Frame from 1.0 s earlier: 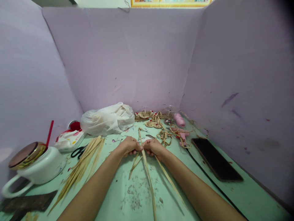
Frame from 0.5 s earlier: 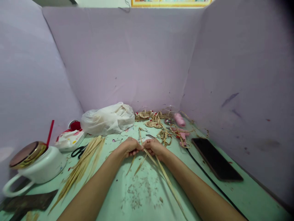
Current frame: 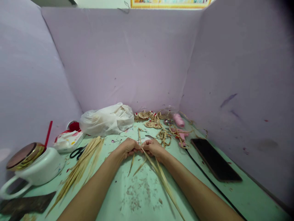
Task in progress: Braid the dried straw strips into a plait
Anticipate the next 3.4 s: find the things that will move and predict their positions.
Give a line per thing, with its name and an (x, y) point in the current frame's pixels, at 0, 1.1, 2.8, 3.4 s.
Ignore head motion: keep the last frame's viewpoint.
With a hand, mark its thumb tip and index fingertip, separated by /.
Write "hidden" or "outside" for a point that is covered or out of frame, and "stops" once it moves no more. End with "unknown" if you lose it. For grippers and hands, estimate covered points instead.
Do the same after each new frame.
left hand: (141, 148)/(140, 150) (138, 149)/(133, 148) (143, 158)/(143, 156) (139, 153)/(139, 153)

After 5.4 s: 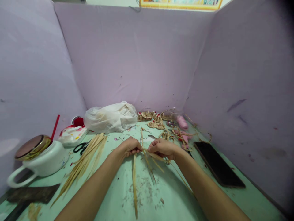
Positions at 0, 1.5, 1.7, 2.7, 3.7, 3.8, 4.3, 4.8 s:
right hand: (151, 152)/(152, 153) (142, 150)/(141, 151) (143, 151)/(144, 153) (145, 152)/(146, 151) (145, 156)/(145, 158) (142, 158)/(141, 158) (146, 148)/(145, 149) (144, 153)/(145, 155)

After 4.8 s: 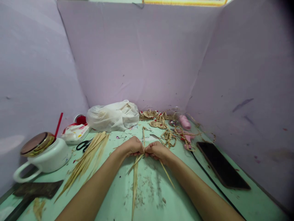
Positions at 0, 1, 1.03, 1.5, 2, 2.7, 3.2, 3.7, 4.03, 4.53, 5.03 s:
right hand: (146, 152)/(147, 154) (148, 154)/(148, 154) (148, 153)/(148, 154) (146, 153)/(148, 155) (150, 154)/(149, 155) (147, 153)/(147, 157) (145, 154)/(147, 156) (148, 155)/(148, 155) (148, 155)/(149, 156) (146, 153)/(147, 156) (148, 158)/(148, 154)

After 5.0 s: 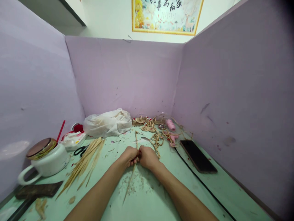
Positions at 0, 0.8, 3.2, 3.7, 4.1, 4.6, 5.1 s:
left hand: (140, 154)/(138, 158) (138, 155)/(136, 157) (143, 163)/(141, 160) (138, 155)/(140, 157) (139, 157)/(138, 158) (137, 158)/(136, 159) (137, 155)/(133, 157)
right hand: (140, 156)/(140, 154) (138, 159)/(138, 160) (141, 156)/(140, 156) (141, 156)/(140, 156) (143, 157)/(141, 156) (139, 161)/(139, 163) (137, 153)/(137, 157)

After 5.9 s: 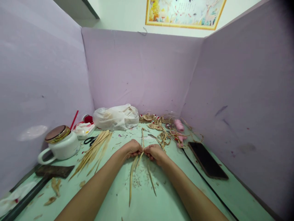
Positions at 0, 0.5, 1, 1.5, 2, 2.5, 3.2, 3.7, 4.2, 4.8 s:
right hand: (145, 152)/(145, 153) (146, 153)/(147, 152) (145, 151)/(146, 153) (146, 153)/(145, 153) (149, 154)/(148, 155) (143, 157)/(142, 160) (145, 154)/(144, 155) (144, 154)/(143, 154) (146, 152)/(147, 153) (143, 152)/(143, 154)

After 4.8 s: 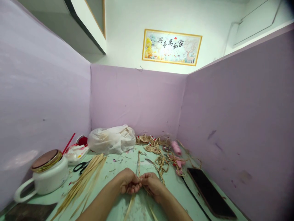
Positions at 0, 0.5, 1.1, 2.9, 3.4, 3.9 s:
single dried straw strip: (94, 183) (94, 183) (94, 183) (91, 192) (93, 191) (150, 192)
right hand: (140, 183)/(140, 184) (144, 184)/(142, 185) (141, 187)/(142, 191) (99, 183)/(100, 186) (100, 183)/(99, 185) (161, 192)/(160, 194)

